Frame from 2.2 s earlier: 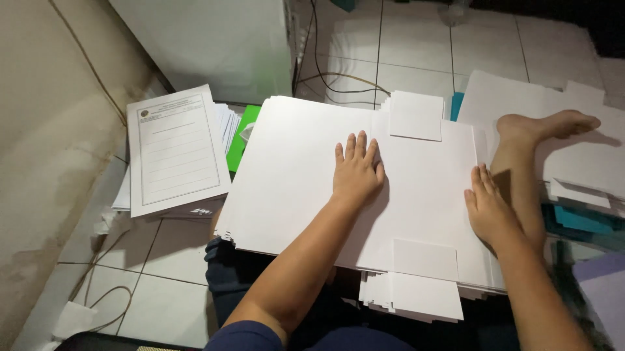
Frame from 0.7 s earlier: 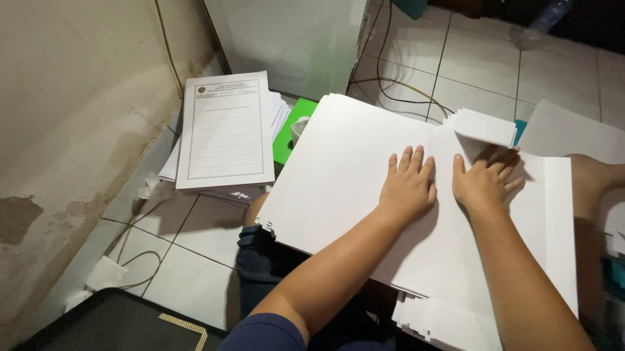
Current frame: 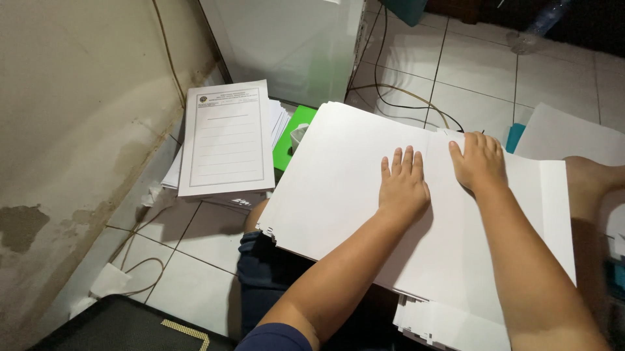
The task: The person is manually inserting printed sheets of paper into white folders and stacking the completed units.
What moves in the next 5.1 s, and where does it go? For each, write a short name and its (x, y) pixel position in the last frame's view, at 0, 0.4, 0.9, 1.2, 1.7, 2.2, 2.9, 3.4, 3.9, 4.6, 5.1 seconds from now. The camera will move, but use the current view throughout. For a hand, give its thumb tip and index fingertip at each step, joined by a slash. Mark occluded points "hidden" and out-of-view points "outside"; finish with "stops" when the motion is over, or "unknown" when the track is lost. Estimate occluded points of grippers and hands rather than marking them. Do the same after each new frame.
left hand: (416, 180)/(417, 157) (423, 181)/(419, 153) (429, 185)/(426, 159) (471, 200)/(477, 170) (460, 164)/(452, 135) (394, 243)/(395, 209) (391, 238)/(388, 208) (396, 229)/(382, 198) (472, 164)/(475, 139) (326, 227)/(332, 210) (203, 186)/(176, 181)
right hand: (451, 140)/(467, 137) (506, 236)/(549, 220) (489, 269)/(523, 246) (490, 268)/(527, 241) (493, 263)/(529, 240) (487, 262)/(524, 243) (400, 145)/(419, 129) (486, 233)/(525, 215) (484, 268)/(535, 252) (459, 262)/(494, 241) (252, 198)/(251, 177)

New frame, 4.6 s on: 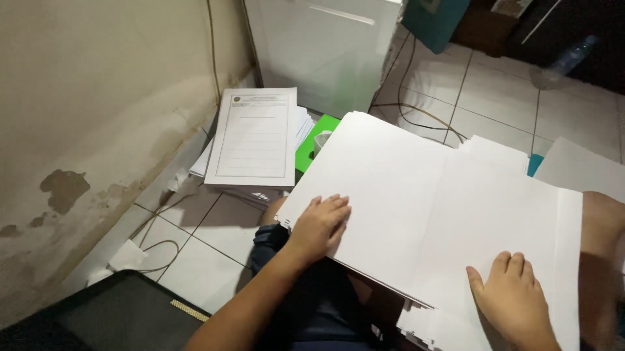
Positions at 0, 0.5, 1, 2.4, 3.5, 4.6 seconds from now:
white folder with printed cover: (254, 136) (250, 134) (255, 133) (254, 103) (499, 246) (493, 244)
left hand: (344, 224)/(351, 209) (232, 177)/(208, 170) (231, 174)/(205, 169) (217, 195)/(210, 181) (431, 250)/(442, 216) (424, 253)/(435, 217)
right hand: (471, 274)/(508, 257) (276, 192)/(277, 173) (284, 189)/(290, 162) (305, 149)/(331, 127) (549, 307)/(561, 277) (555, 308)/(561, 292)

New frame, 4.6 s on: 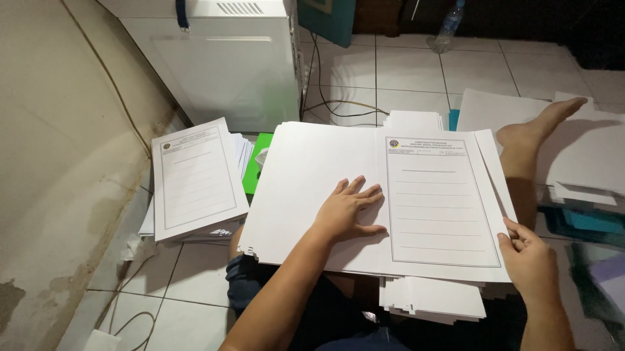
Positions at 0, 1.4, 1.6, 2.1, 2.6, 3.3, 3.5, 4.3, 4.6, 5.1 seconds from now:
white folder with printed cover: (439, 202) (372, 213) (380, 204) (375, 201) stops
left hand: (383, 232)/(383, 196) (389, 193)/(396, 167) (374, 189)/(374, 177) (354, 180)/(360, 166) (355, 180)/(355, 168) (358, 179)/(355, 167) (360, 182)/(355, 167) stops
right hand: (503, 239)/(503, 223) (373, 261)/(371, 229) (368, 256)/(371, 225) (368, 198)/(374, 175) (370, 209)/(373, 184) (362, 173)/(371, 152) (402, 226)/(403, 206) (438, 274)/(446, 287) (413, 258)/(424, 232) (422, 252)/(450, 229)

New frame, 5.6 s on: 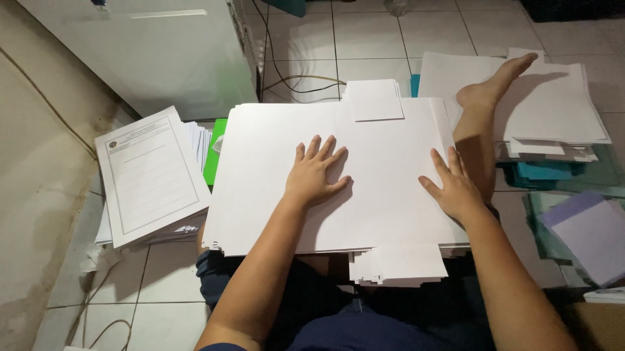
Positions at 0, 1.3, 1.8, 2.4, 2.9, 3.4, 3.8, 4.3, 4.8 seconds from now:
left hand: (350, 178)/(345, 149) (356, 161)/(343, 136) (340, 159)/(335, 139) (340, 155)/(323, 133) (361, 157)/(350, 134) (375, 119)/(366, 99) (354, 196)/(351, 169) (336, 217)/(321, 185) (325, 209)/(309, 183)
right hand: (419, 177)/(434, 152) (390, 162)/(404, 138) (364, 120)/(374, 100) (373, 114)/(381, 93) (403, 140)/(424, 122) (404, 138)/(424, 119) (403, 139)/(424, 121) (341, 191)/(337, 160) (318, 137)/(326, 117)

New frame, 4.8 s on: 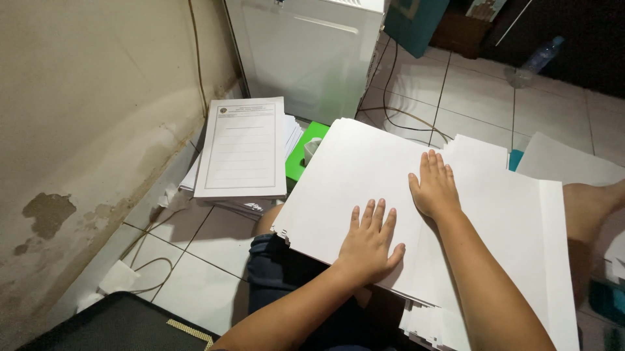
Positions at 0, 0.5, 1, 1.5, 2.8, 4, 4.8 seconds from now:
left hand: (403, 244)/(392, 213) (392, 244)/(387, 216) (387, 241)/(383, 217) (275, 187)/(272, 175) (206, 175)/(197, 167) (192, 187)/(193, 185) (214, 167)/(206, 176)
right hand: (410, 173)/(424, 157) (408, 173)/(426, 156) (396, 185)/(415, 167) (304, 212)/(306, 186) (266, 195)/(268, 185) (272, 202)/(270, 181) (255, 192)/(249, 181)

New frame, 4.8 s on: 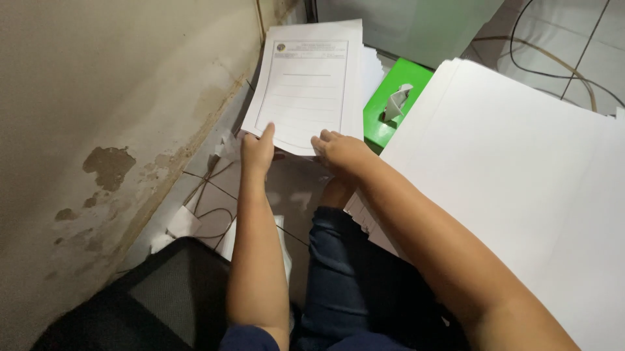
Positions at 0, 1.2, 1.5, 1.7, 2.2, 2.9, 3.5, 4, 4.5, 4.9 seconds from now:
white folder with printed cover: (308, 90) outside outside outside outside outside outside outside outside (607, 240)
left hand: (277, 125)/(266, 132) (580, 253)/(598, 227) (585, 279)/(604, 230) (590, 286)/(607, 233) (582, 285)/(602, 227) (567, 281)/(587, 226) (565, 277)/(585, 219) (567, 276)/(588, 223) (557, 245)/(584, 221) (549, 227)/(573, 204)
right hand: (322, 157)/(315, 142) outside outside outside outside outside outside outside outside (537, 299)/(538, 278)

